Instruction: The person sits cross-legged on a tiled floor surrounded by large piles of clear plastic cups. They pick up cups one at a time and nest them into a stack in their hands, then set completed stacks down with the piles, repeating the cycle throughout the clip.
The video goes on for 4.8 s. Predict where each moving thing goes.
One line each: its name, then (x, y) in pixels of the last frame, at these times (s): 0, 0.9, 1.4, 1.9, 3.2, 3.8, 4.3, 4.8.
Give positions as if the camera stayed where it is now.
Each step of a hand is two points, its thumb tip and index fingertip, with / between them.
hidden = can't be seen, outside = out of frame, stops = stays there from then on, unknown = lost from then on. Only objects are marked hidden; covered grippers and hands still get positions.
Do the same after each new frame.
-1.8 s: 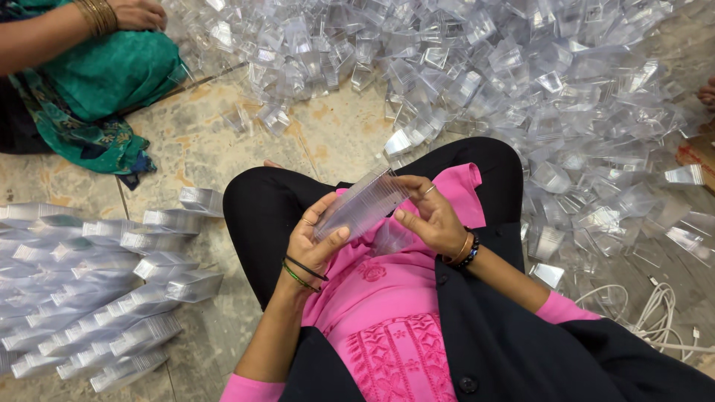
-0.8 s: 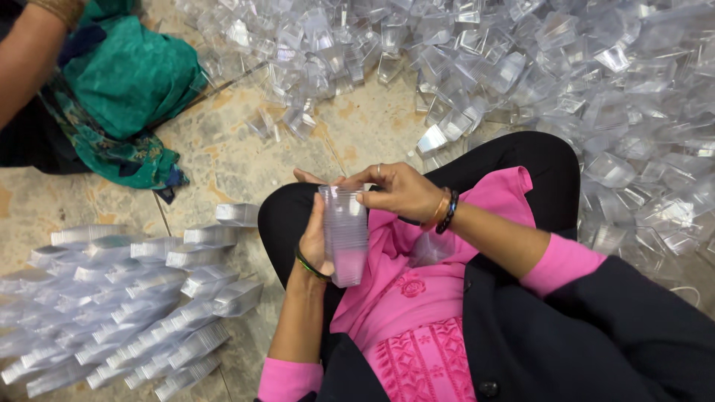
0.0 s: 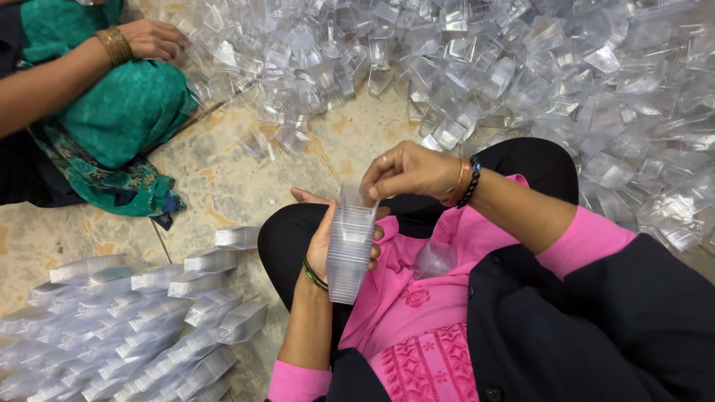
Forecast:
tall stack of clear plastic cups: (351, 248) (360, 249) (364, 249) (370, 250) (313, 241) (248, 304) hidden hidden
tall stack of clear plastic cups: (212, 261) (212, 261) (212, 261) (212, 261) (212, 261) (212, 261) (201, 264) (163, 289)
left hand: (330, 202)/(384, 210) (340, 201)/(382, 213) (341, 201)/(390, 212) (350, 203)/(391, 219) (278, 207)/(315, 199) (286, 282)/(277, 265) (282, 243)/(272, 221) (236, 304)/(221, 279)
right hand: (375, 194)/(365, 194) (385, 212)/(372, 200) (393, 188)/(380, 177) (396, 209)/(370, 193) (378, 201)/(349, 192) (414, 177)/(408, 168) stops

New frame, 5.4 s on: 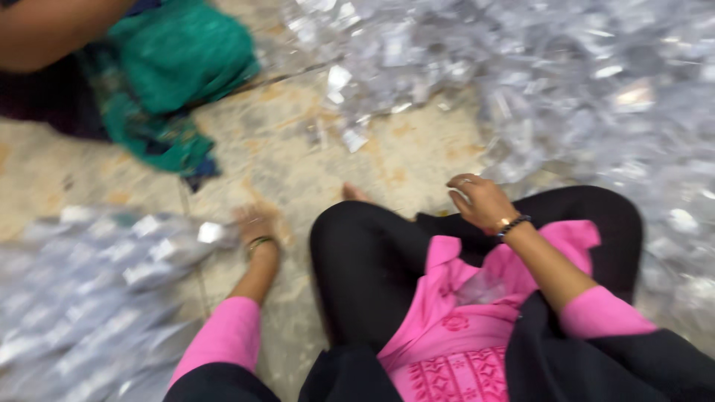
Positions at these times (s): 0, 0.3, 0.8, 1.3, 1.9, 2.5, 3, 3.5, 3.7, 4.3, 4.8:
tall stack of clear plastic cups: (219, 234) (182, 254) (199, 247) stops
clear plastic cup: hidden hidden hidden hidden (424, 161) (425, 197) (461, 215) (460, 220) (437, 193) (432, 186) (432, 186)
left hand: (264, 212)/(257, 196) (220, 247)/(204, 226) (325, 168)/(270, 115) (431, 199)/(409, 150) (420, 163)/(392, 151) (397, 186)/(392, 167) (427, 214)/(424, 187) (411, 194)/(436, 205) (385, 163)/(393, 167) (381, 155)/(379, 156) (439, 200)/(437, 174)
right hand: (453, 194)/(452, 187) (480, 166)/(480, 157) (435, 88)/(444, 47) (474, 111)/(474, 99) (444, 183)/(453, 174) (417, 187)/(415, 177) (448, 206)/(435, 196) (438, 229)/(429, 198) (415, 204)/(411, 189) (432, 148)/(437, 130) (445, 215)/(450, 193)

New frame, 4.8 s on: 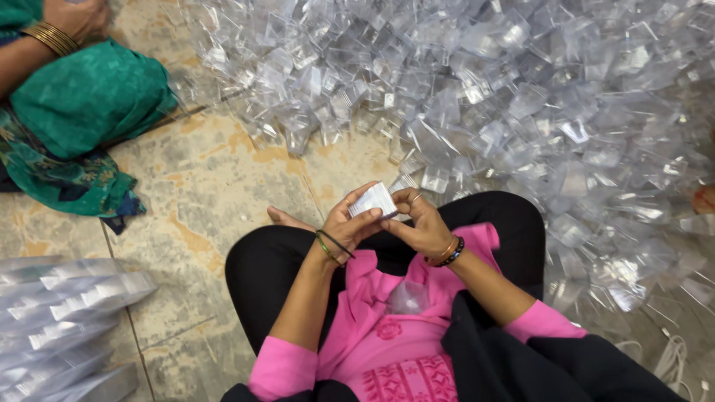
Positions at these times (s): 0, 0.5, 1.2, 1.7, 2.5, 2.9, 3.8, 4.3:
short stack of clear plastic cups: (372, 202) (371, 209) (370, 192) (290, 184) (325, 191) (310, 196) (326, 190) (341, 196)
left hand: (376, 211)/(375, 185) (383, 224)/(374, 191) (344, 208)/(346, 200) (287, 155)/(287, 155) (325, 182)/(322, 175) (311, 182)/(307, 176) (305, 174)/(326, 171) (330, 176)/(344, 178)
right hand: (386, 225)/(388, 203) (396, 223)/(388, 211) (387, 200)/(383, 192) (348, 182)/(343, 174) (327, 163)/(322, 175) (337, 137)/(332, 132) (379, 130)/(374, 120) (385, 167)/(383, 157)

